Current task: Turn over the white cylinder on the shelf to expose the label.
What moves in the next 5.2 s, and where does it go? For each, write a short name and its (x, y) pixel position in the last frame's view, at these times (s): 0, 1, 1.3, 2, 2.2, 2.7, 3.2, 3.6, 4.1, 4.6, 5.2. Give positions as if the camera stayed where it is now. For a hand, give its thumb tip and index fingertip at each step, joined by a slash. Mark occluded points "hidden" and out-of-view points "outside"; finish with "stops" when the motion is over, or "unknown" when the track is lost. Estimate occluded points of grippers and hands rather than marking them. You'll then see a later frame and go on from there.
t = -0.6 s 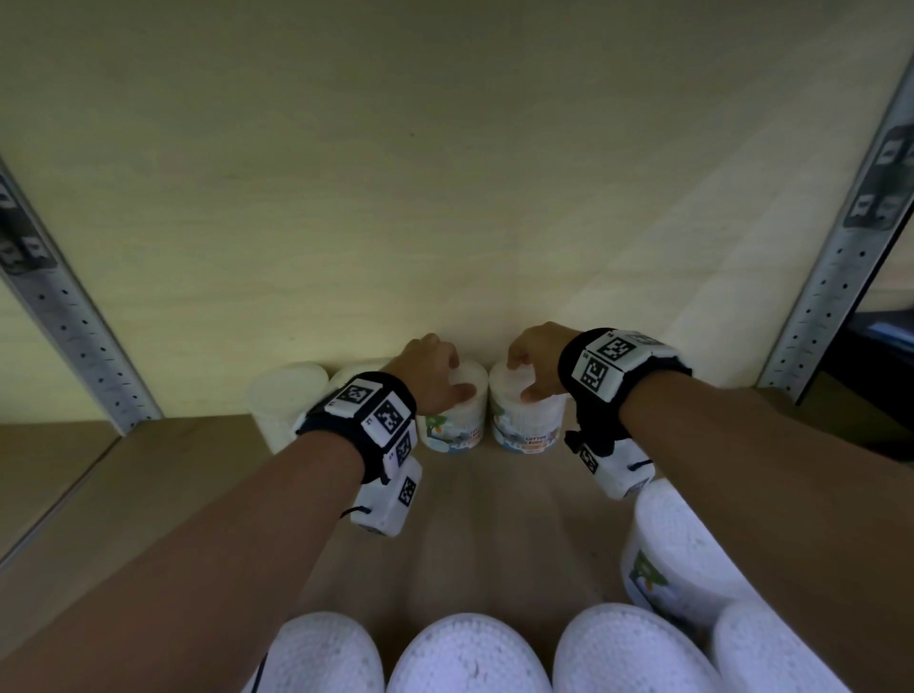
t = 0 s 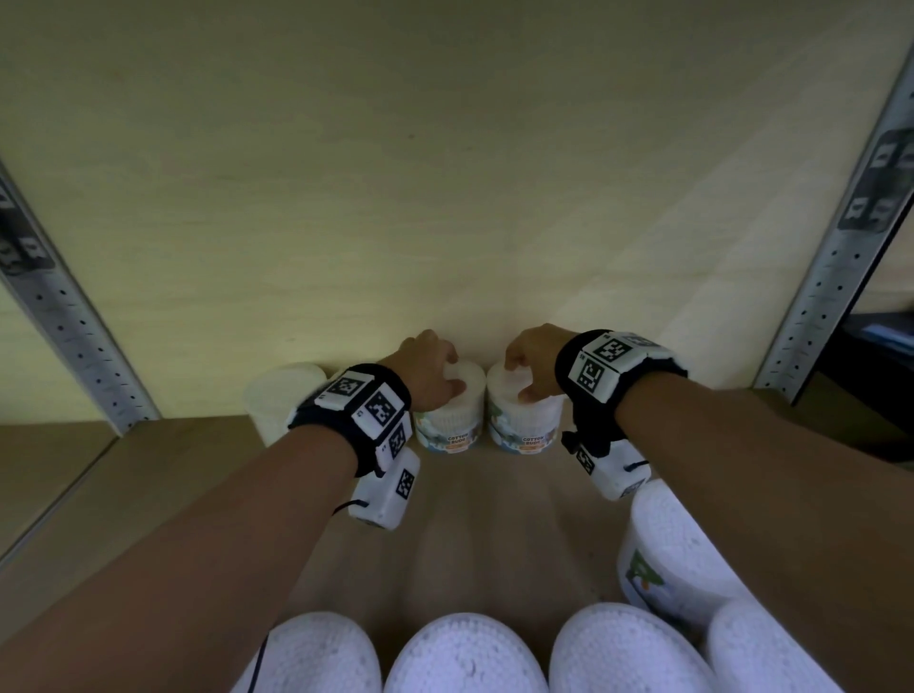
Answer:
white cylindrical tub with colorful label: (450, 412) (456, 430) (462, 492) (475, 569) (451, 572) (439, 571) stops
white cylindrical tub with colorful label: (523, 412) (529, 431) (548, 492) (573, 571) (579, 577) (541, 583) stops
white cylindrical tub with colorful label: (281, 403) (281, 403) (281, 403) (281, 403) (281, 403) (281, 403) (289, 422) stops
white cylindrical tub with colorful label: (353, 398) (353, 398) (353, 398) (353, 398) (353, 398) (353, 398) (352, 416) stops
left hand: (465, 383)/(452, 356) (474, 417)/(458, 380) (488, 471)/(471, 422) (495, 590)/(470, 510) (474, 540)/(460, 480) (299, 427)/(300, 391) (299, 395)/(295, 368) stops
right hand: (515, 394)/(510, 360) (523, 410)/(522, 376) (522, 475)/(527, 416) (566, 575)/(551, 501) (529, 523)/(531, 472) (409, 408)/(408, 382) (346, 395)/(382, 370) (359, 396)/(377, 366) (343, 402)/(369, 370) (356, 391)/(356, 365) (359, 398)/(358, 365)

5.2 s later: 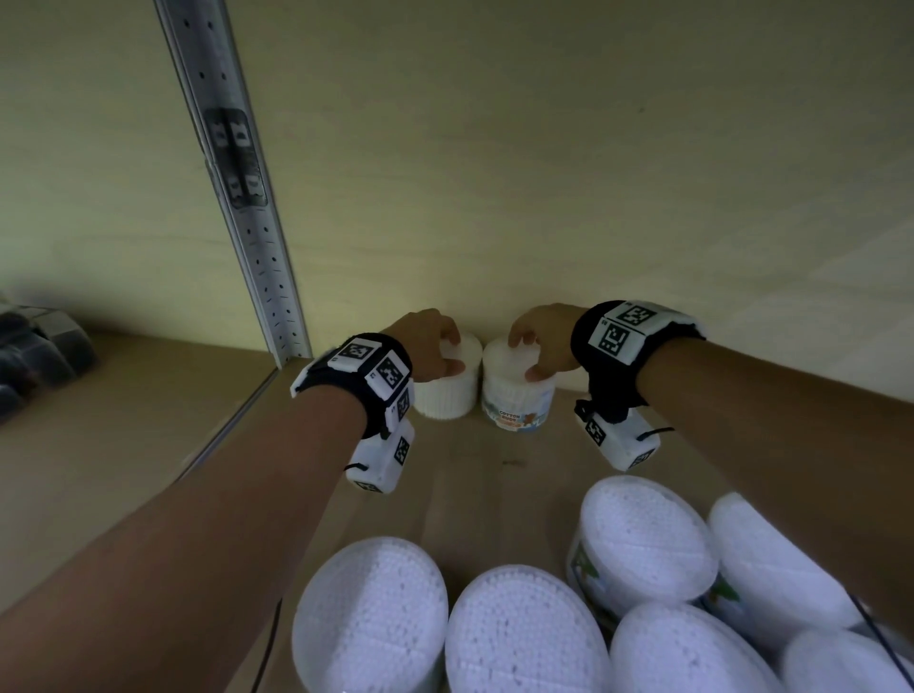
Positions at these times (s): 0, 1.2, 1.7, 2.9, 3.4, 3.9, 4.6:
white cylindrical tub with colorful label: (446, 381) (446, 381) (449, 380) (447, 380) (441, 394) (413, 464) (409, 510)
white cylindrical tub with colorful label: (517, 389) (518, 388) (518, 387) (518, 387) (516, 401) (507, 477) (509, 528)
left hand: (464, 361)/(454, 335) (455, 357)/(462, 331) (470, 356)/(449, 333) (449, 363)/(462, 335) (450, 376)/(464, 348) (422, 453)/(445, 406) (405, 521)/(437, 460)
right hand: (521, 369)/(513, 337) (523, 364)/(510, 333) (524, 360)/(512, 336) (522, 365)/(511, 336) (521, 375)/(510, 348) (521, 451)/(505, 410) (535, 545)/(503, 474)

